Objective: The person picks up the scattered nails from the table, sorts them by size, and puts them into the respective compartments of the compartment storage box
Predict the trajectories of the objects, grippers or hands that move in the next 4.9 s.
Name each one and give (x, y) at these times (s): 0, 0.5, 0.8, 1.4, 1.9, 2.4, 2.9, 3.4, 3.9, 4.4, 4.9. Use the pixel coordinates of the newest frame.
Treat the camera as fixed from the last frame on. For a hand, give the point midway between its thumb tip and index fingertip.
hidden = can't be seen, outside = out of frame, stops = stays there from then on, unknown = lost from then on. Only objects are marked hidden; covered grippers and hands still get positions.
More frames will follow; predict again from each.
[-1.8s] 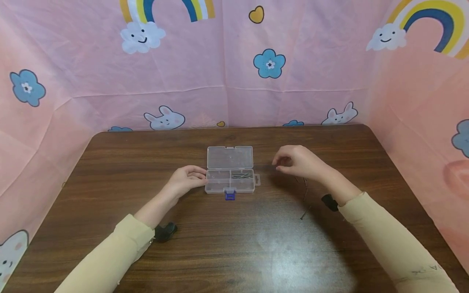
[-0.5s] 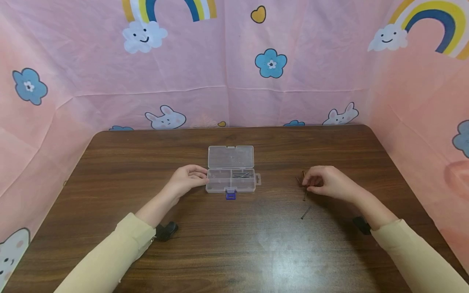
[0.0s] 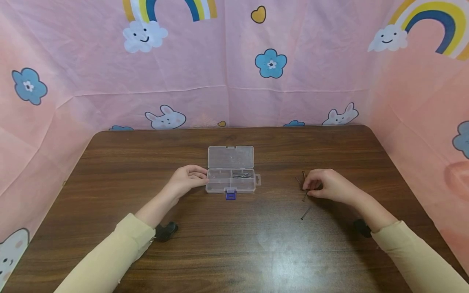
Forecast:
long metal nail: (305, 195) (302, 195) (299, 188) (281, 174) (259, 165) (244, 165) (241, 170) (240, 172) hidden hidden hidden
right hand: (299, 192) (299, 193) (296, 187) (278, 174) (258, 166) (243, 164) (239, 169) (237, 171) (247, 170) (267, 172) (286, 181)

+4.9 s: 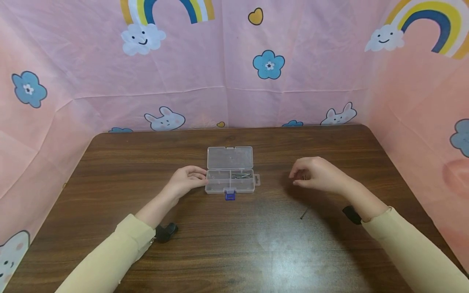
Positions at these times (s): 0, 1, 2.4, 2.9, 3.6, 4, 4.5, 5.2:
long metal nail: (304, 214) (304, 214) (300, 208) (289, 197) (268, 180) (255, 174) (243, 172) (239, 175)
right hand: (285, 181) (301, 203) (300, 205) (289, 195) (267, 180) (255, 173) (242, 171) (238, 172)

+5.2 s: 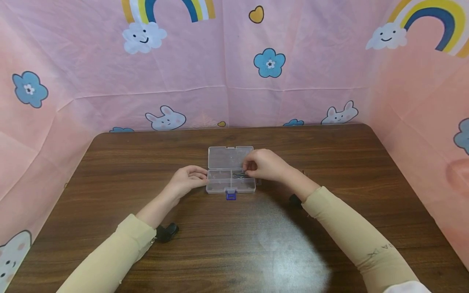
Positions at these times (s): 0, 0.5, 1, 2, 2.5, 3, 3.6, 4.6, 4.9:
long metal nail: (305, 177) (305, 177) (305, 177) (305, 177) (305, 176) (304, 175) (302, 175) (292, 160) (278, 159)
right hand: (239, 171) (250, 168) (269, 163) (296, 167) (296, 171) (294, 172) (295, 174) (288, 159) (275, 158)

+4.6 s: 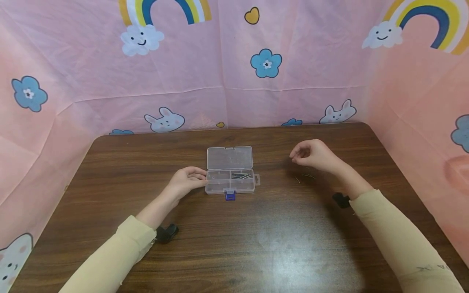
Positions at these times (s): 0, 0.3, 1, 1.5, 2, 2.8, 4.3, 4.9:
long metal nail: (290, 160) (276, 159) (246, 162) (237, 169) (237, 173) hidden hidden hidden
right hand: (286, 159) (273, 157) (241, 161) (231, 168) (228, 171) (243, 165) (289, 175) (289, 179)

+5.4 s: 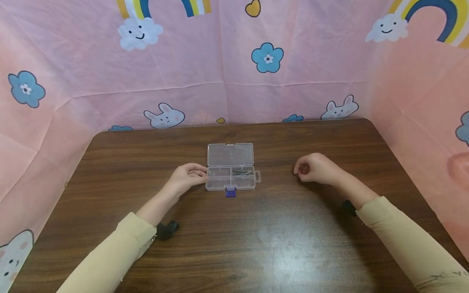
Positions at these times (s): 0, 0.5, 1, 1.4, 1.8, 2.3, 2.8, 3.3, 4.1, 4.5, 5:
small thin nail: (297, 175) (290, 173) (269, 169) (250, 167) (240, 174) (239, 178) hidden hidden hidden hidden hidden
right hand: (290, 175) (285, 174) (263, 168) (245, 167) (236, 175) (234, 178) (247, 169) (272, 166) (284, 174) stops

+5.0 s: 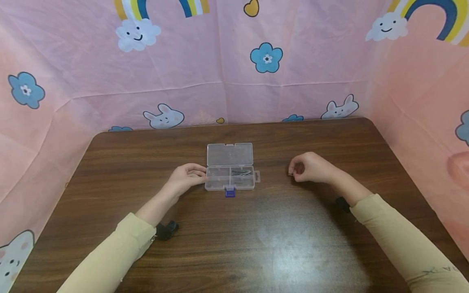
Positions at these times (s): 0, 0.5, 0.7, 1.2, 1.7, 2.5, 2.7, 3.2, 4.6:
small thin nail: (291, 175) (282, 168) (274, 167) (253, 169) (243, 175) hidden hidden hidden hidden
right hand: (285, 175) (275, 168) (267, 166) (247, 170) (239, 175) (242, 173) (251, 168) (273, 162) (305, 172)

